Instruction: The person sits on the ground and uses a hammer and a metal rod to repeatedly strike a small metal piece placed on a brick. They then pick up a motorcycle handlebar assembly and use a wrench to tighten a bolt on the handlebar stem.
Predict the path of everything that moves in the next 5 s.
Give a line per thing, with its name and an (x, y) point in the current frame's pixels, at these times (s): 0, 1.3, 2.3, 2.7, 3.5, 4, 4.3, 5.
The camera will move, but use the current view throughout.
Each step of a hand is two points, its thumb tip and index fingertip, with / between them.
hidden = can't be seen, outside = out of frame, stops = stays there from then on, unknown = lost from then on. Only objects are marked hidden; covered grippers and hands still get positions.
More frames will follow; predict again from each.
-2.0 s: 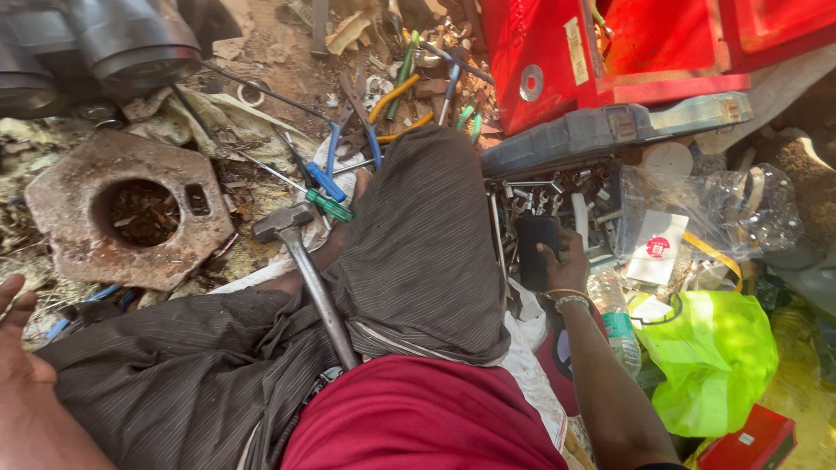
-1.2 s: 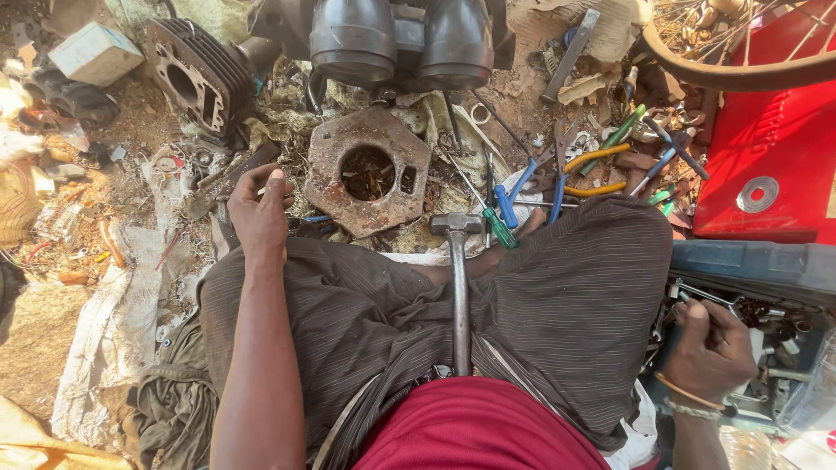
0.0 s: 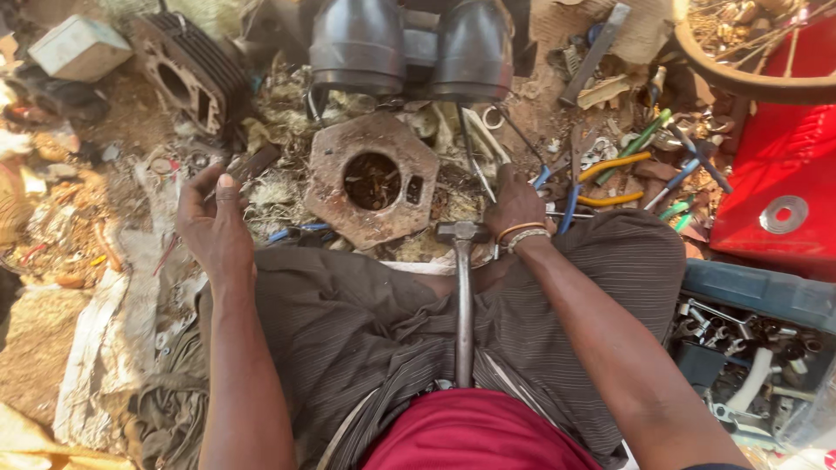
motorcycle front fork assembly with gauges and fender: (415, 29) (415, 29) (415, 29) (415, 29) outside outside (384, 62) (368, 83)
black number plate: hidden hidden hidden hidden outside outside outside (486, 35)
long blue-handled pliers: (294, 231) (103, 210) hidden hidden hidden hidden hidden hidden
bunch of green and blue screwdrivers and pliers: (529, 189) (634, 169) (625, 155) (628, 161) stops
left hand: (226, 179)/(218, 171) (50, 208)/(58, 217) (209, 249)/(221, 274) (207, 202)/(191, 198) (366, 114)/(306, 18) (387, 173)/(305, 93) (350, 241)/(269, 173) (310, 243)/(225, 137)
right hand: (492, 209)/(501, 178) (613, 117)/(631, 121) (587, 178)/(604, 140) (530, 167)/(551, 136) (484, 119)/(520, 42) (533, 149)/(572, 60) (473, 231)/(525, 131) (533, 166)/(501, 137)

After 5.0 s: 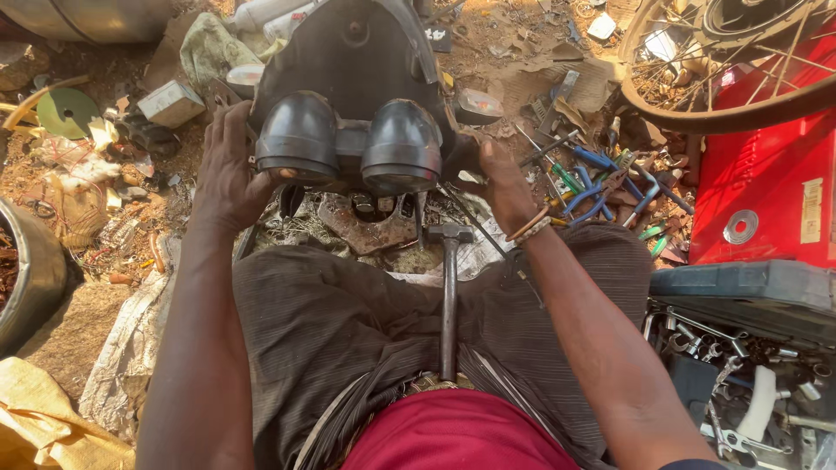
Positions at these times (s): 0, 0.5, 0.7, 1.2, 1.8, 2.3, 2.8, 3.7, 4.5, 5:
motorcycle front fork assembly with gauges and fender: (353, 72) (387, 52) (384, 52) (389, 39) (353, 75) (360, 76) (386, 83) (398, 67) (411, 66) (403, 62)
black number plate: (434, 39) (425, 26) (407, 23) (385, 9) (371, 19) (422, 55) (423, 82) (427, 68) (434, 62) (423, 70)
left hand: (300, 175)/(254, 108) (292, 159)/(246, 86) (301, 73)/(249, 25) (287, 81)/(239, 73) (257, 85)/(226, 97) (251, 2)/(231, 5) outside (369, 97)/(365, 89) (375, 20)/(361, 20) (378, 32)/(368, 25)
right hand: (487, 145)/(467, 133) (487, 168)/(471, 145) (482, 160)/(461, 141) (462, 155)/(447, 145) (466, 92)/(479, 125) (446, 199)/(458, 194) (426, 199)/(438, 191) (415, 200)/(433, 178) (484, 174)/(489, 172) (605, 96)/(587, 111)

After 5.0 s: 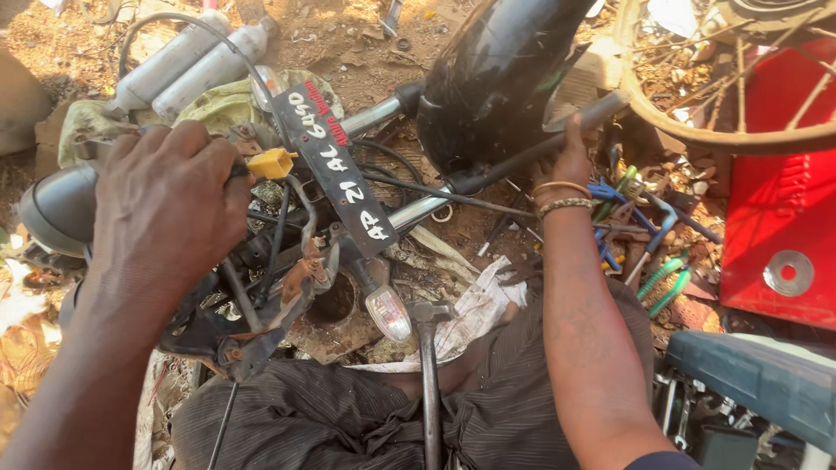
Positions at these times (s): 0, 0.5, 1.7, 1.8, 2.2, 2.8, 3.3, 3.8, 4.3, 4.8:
steel-handled hammer: (430, 372) (430, 372) (430, 372) (430, 372) (430, 372) (430, 372) (430, 372) (472, 391) (506, 322) (444, 337)
motorcycle front fork assembly with gauges and fender: (294, 196) (277, 202) (305, 221) (307, 217) (333, 210) (310, 213) (323, 206) (309, 215) (312, 189) (314, 202)
black number plate: (333, 164) (315, 163) (359, 166) (367, 163) (390, 163) (360, 160) (373, 172) (357, 181) (356, 165) (361, 172)
left hand: (241, 179)/(225, 170) (252, 157)/(237, 157) (150, 231)/(149, 224) (155, 198)/(160, 190) (241, 143)/(237, 137) (235, 152)/(238, 142) (250, 146)/(239, 120) (223, 237)/(131, 144) (221, 222)/(141, 119) (217, 229)/(143, 124)
right hand: (576, 116)/(558, 125) (558, 109)/(542, 113) (653, 158)/(604, 140) (654, 168)/(596, 149) (625, 178)/(591, 173) (324, 307)/(344, 238) (397, 357)/(433, 322) (453, 397)/(465, 386) (441, 408)/(485, 338) (426, 434)/(442, 362)

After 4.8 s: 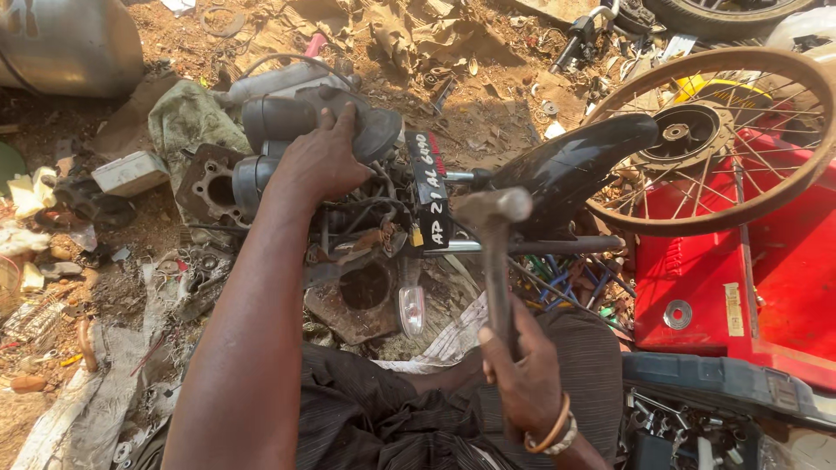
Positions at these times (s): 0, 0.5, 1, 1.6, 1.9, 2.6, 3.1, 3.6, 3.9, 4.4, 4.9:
steel-handled hammer: (498, 281) (463, 283) (489, 139) (499, 344) (457, 364) (437, 363) stops
black number plate: (430, 189) (426, 169) (426, 171) (459, 200) (459, 200) (422, 202) (475, 259) hidden hidden hidden hidden
left hand: (360, 176)/(344, 101) (356, 175)/(342, 103) (350, 178)/(341, 108) (363, 179)/(344, 104) (431, 245)/(431, 239) (447, 245)/(442, 241) (448, 266)/(441, 246) (378, 326)/(361, 308) (421, 287)/(411, 264) (399, 219)/(382, 209) (369, 278)/(358, 272)
right hand: (486, 334)/(496, 296) (456, 315)/(465, 292) (476, 181)/(484, 192) (485, 358)/(486, 358) (462, 387)/(472, 378) (450, 215)/(451, 206) (502, 247)/(474, 241) (692, 394)/(691, 382) (694, 378)/(687, 365) (474, 341)/(462, 334) (443, 353)/(451, 337)

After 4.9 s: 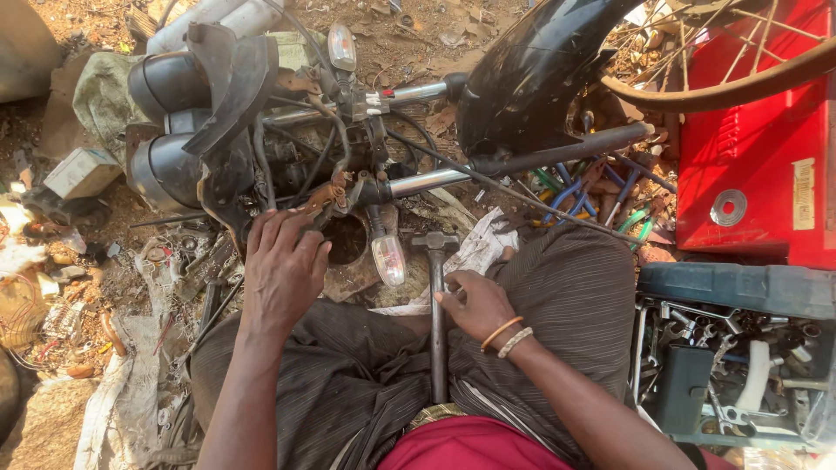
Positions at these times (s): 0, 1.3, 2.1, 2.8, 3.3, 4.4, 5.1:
steel-handled hammer: (438, 303) (427, 214) (422, 220) (410, 57) (410, 59) (412, 78) (425, 55)
motorcycle front fork assembly with gauges and fender: (340, 146) (309, 162) (310, 170) (303, 165) (299, 168) (271, 169) (271, 169)
left hand: (329, 246)/(316, 241) (301, 251)/(299, 210) (301, 258)/(297, 214) (315, 253)/(307, 214) (319, 253)/(309, 215) (356, 223)/(339, 183) (277, 213)/(254, 192)
right hand: (437, 299)/(447, 278) (440, 263)/(454, 211) (430, 248)/(439, 209) (430, 112)/(437, 109) (442, 113)/(440, 84) (437, 125)/(442, 100) (459, 142)/(474, 104)

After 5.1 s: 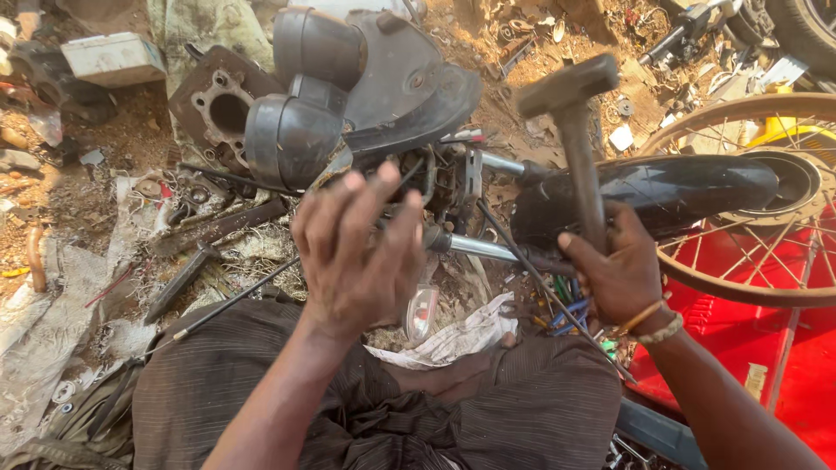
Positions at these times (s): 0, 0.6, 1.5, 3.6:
steel-handled hammer: (579, 157) (549, 132) (513, 178) (506, 457)
motorcycle front fork assembly with gauges and fender: (431, 185) (433, 188) (433, 189) (557, 318)
left hand: (418, 226)/(412, 196) (433, 146)/(391, 132) (427, 142)/(383, 138) (462, 429)/(446, 406)
right hand: (565, 240)/(586, 214) (548, 196)/(563, 173) (536, 209)/(540, 179) outside

